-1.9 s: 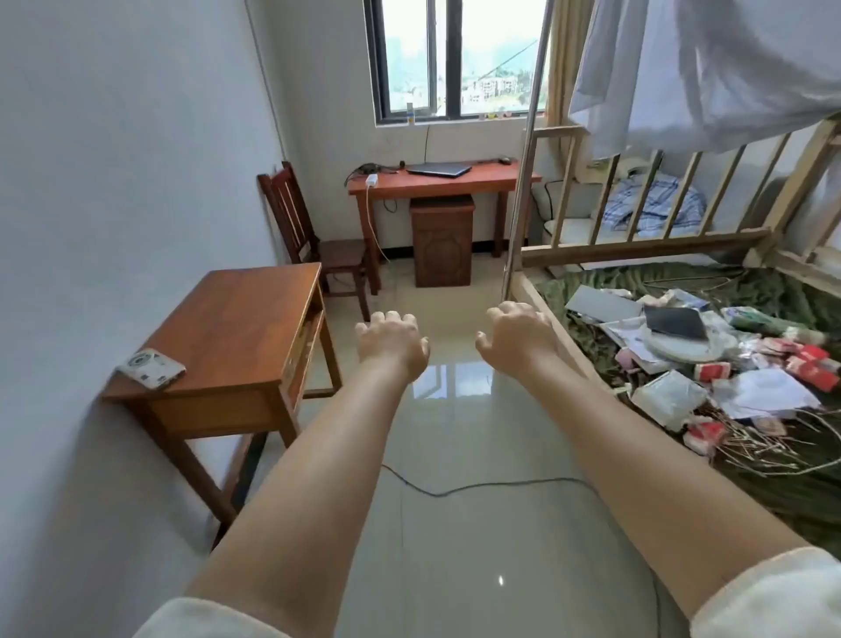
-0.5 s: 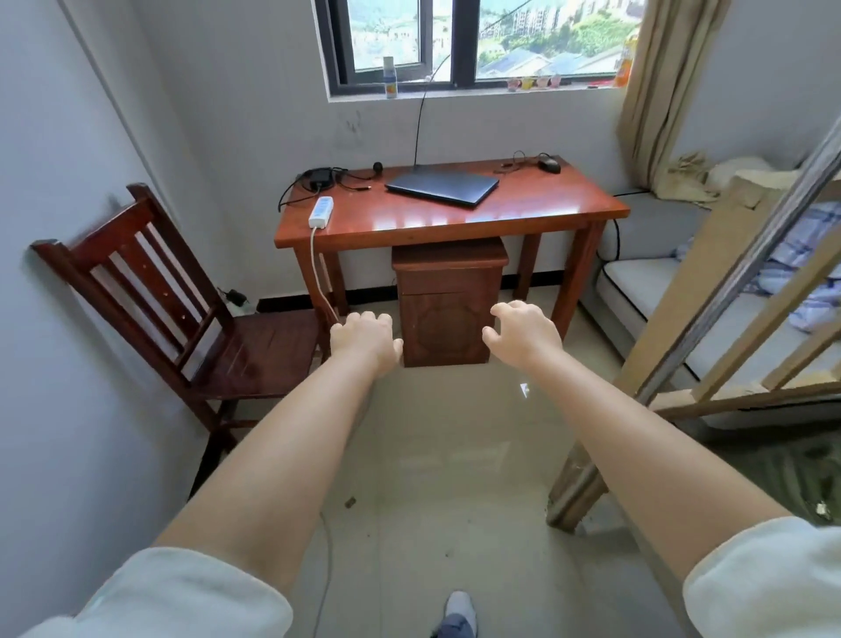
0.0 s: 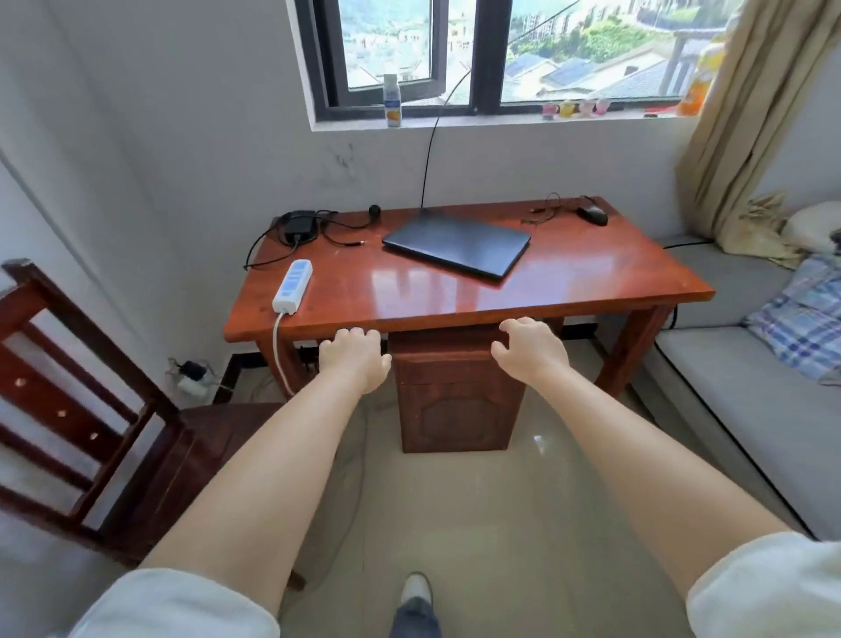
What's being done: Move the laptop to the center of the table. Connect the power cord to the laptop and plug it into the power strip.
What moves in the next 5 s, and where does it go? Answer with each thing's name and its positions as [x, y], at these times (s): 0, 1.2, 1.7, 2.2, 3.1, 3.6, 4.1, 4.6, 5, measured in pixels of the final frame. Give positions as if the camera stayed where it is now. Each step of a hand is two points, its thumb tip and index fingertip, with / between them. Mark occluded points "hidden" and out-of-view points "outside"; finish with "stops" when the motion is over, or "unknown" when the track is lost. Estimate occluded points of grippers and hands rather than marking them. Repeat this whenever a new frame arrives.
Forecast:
power cord barrel connector: [353, 243] [353, 243] [353, 243] [353, 243] [359, 243] [368, 239] [365, 236] [393, 244] [394, 246]
left hand: [387, 351]/[368, 340] [421, 231]/[399, 228] [418, 250]/[392, 261] [425, 257]/[399, 270] [351, 238]/[350, 235] [362, 236]/[361, 244] [360, 232]/[361, 238] [386, 238]/[386, 244] [387, 243]/[387, 246]
right hand: [495, 339]/[504, 325] [488, 252]/[517, 251] [503, 235]/[520, 240] [508, 247]/[524, 246] [397, 239]/[404, 249] [407, 234]/[412, 243] stops

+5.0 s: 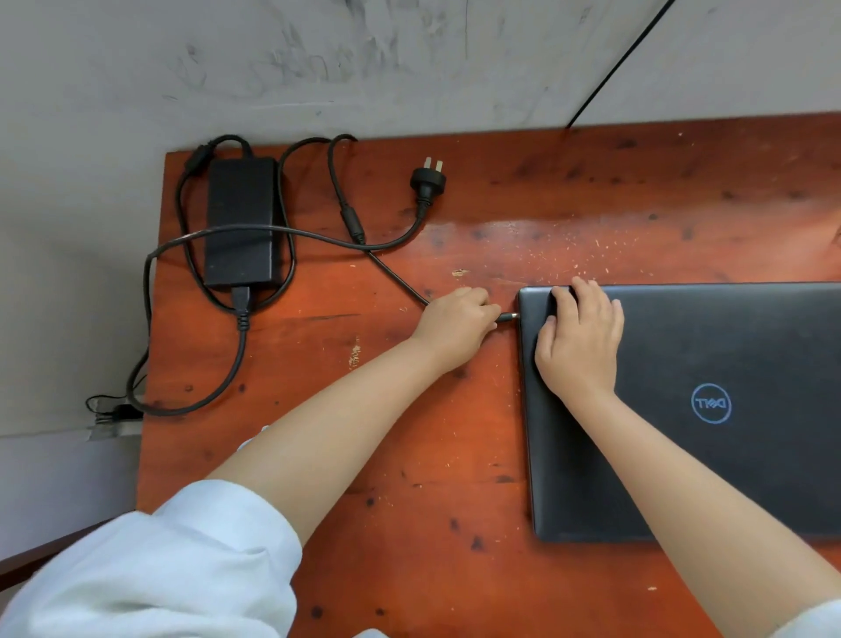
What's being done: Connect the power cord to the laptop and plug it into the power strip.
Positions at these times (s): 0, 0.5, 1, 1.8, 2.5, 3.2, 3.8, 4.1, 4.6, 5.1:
black three-pin power plug: [427, 182] [427, 182] [427, 182] [373, 328] [204, 496] [230, 460] [249, 468] [255, 469] [265, 469] [263, 470]
left hand: [488, 314]/[483, 308] [499, 317]/[475, 334] [460, 263]/[455, 246] [343, 348]/[348, 326] [165, 537]/[171, 495] [194, 480]/[209, 467] [207, 483]/[210, 468] [224, 487]/[243, 478] [235, 473]/[244, 453] [252, 473]/[245, 471]
right hand: [553, 323]/[555, 309] [552, 325]/[554, 309] [552, 327]/[552, 314] [557, 328]/[557, 310] [362, 519]/[375, 467] [354, 551]/[379, 473] [363, 536]/[382, 488] [359, 538]/[381, 485] [365, 538]/[379, 499] [365, 529]/[383, 484]

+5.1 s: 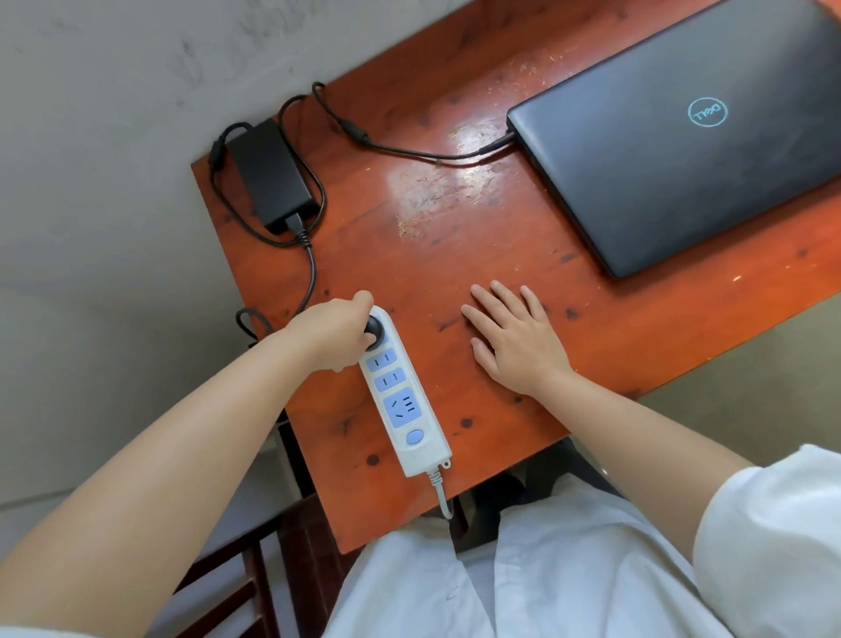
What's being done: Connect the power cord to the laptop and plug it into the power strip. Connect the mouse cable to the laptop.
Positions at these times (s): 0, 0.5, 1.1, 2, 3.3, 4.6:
black three-pin power plug: [373, 332] [374, 330] hidden hidden hidden outside
left hand: [366, 327]/[360, 322] [368, 330]/[362, 323] [400, 315]/[401, 289] outside outside outside
right hand: [474, 339]/[472, 319] [476, 338]/[474, 317] [497, 305]/[480, 270] outside outside outside

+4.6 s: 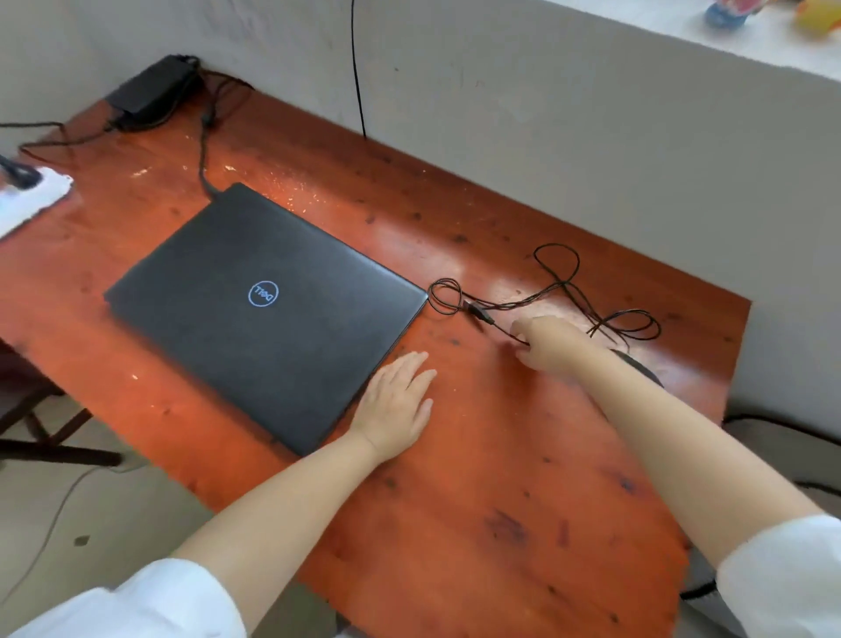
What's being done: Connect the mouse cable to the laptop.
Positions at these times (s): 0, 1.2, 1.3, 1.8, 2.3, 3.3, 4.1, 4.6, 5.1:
black wired mouse: [639, 368] [639, 368] [639, 368] [639, 368] [639, 368] [609, 396] [428, 442] [417, 441] [410, 466]
mouse cable USB plug: [478, 313] [420, 339] stops
left hand: [422, 412]/[418, 407] [369, 341]/[358, 315] [369, 340]/[358, 314] [369, 340]/[359, 317] [368, 344]/[358, 326] [366, 337]/[362, 298] [296, 395]/[299, 356] [197, 388]/[208, 347] [54, 398]/[81, 355]
right hand: [520, 348]/[517, 335] [427, 336]/[438, 336] [428, 334]/[437, 334] [422, 349]/[433, 346] [418, 348]/[430, 344] [599, 425]/[622, 374] [398, 436]/[436, 411] [371, 448]/[420, 428] [146, 548]/[186, 512]

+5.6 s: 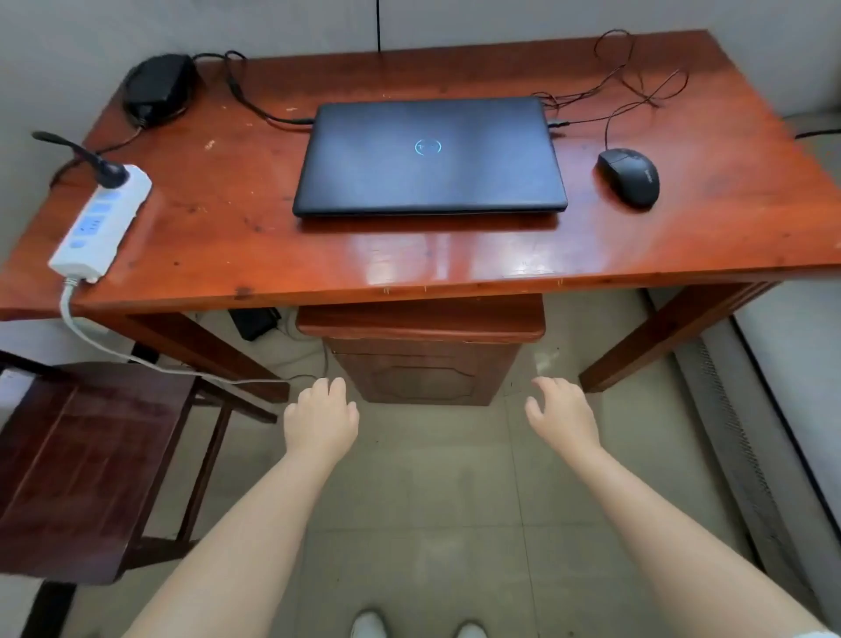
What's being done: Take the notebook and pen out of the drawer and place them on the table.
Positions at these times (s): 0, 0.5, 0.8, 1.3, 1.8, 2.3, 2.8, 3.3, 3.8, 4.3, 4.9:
red-brown wooden drawer: [420, 347] [424, 342] [425, 339] [424, 385] [419, 403] [417, 413] [417, 413] [417, 413] [417, 413] [417, 413] [412, 431]
gray ring-bound notebook: hidden hidden hidden [384, 462] [384, 462] [384, 462] [381, 434] [391, 419] [353, 518] [380, 422] [396, 409]
translucent white pen: hidden hidden hidden hidden hidden hidden [458, 361] [468, 359] [443, 421] [460, 360] [445, 443]
left hand: [345, 399]/[334, 386] [363, 351]/[324, 334] [357, 334]/[316, 326] [349, 383]/[307, 372] [356, 411]/[361, 398] [374, 409]/[368, 399] [371, 390]/[365, 370] [386, 382]/[368, 365] [351, 430]/[311, 387] [377, 358]/[341, 325] [378, 351]/[375, 320]
right hand: [534, 396]/[536, 378] [482, 346]/[520, 335] [485, 348]/[524, 337] [496, 392]/[526, 386] [470, 423]/[473, 412] [428, 406]/[436, 400] [465, 376]/[470, 373] [447, 380]/[455, 377] [429, 416]/[450, 452] [448, 369]/[462, 368] [449, 427]/[461, 441]

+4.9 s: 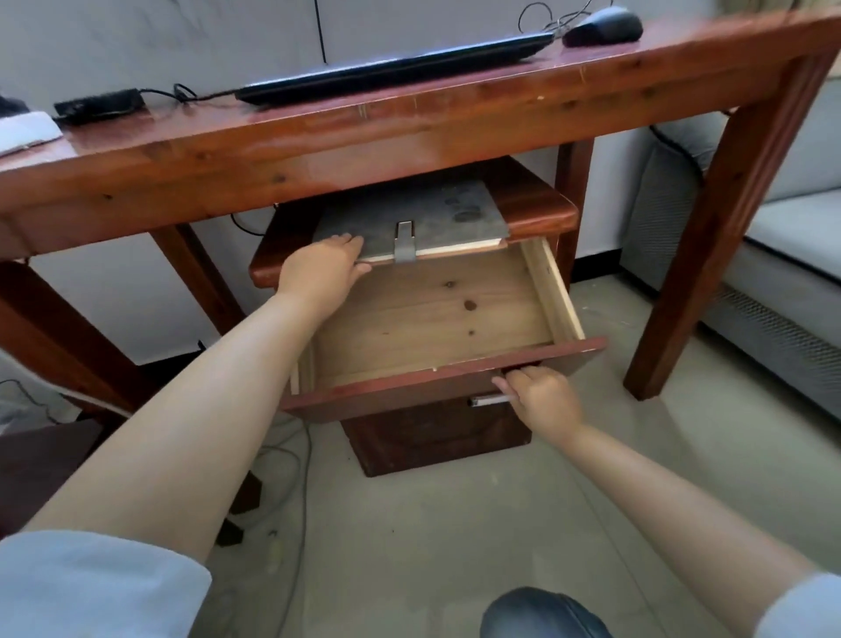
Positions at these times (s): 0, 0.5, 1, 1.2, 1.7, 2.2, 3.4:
red-brown wooden drawer: [440, 385] [447, 331] [425, 282] [412, 279] [412, 279] [412, 279] hidden
gray ring-bound notebook: [407, 221] [404, 210] [403, 210] [396, 206] [374, 112] hidden outside
translucent white pen: [495, 399] [471, 382] [442, 335] [468, 316] [515, 250] outside [194, 81]
left hand: [366, 259]/[355, 226] [367, 258]/[356, 225] [367, 259]/[359, 226] [367, 260]/[356, 227] [363, 251]/[349, 230] [108, 137]/[120, 220] [111, 89]/[101, 101]
right hand: [494, 357]/[517, 399] [492, 353]/[476, 337] [464, 319]/[431, 291] [460, 312]/[448, 292] [474, 247]/[478, 246] [289, 55]/[265, 9] [191, 82]/[208, 93]

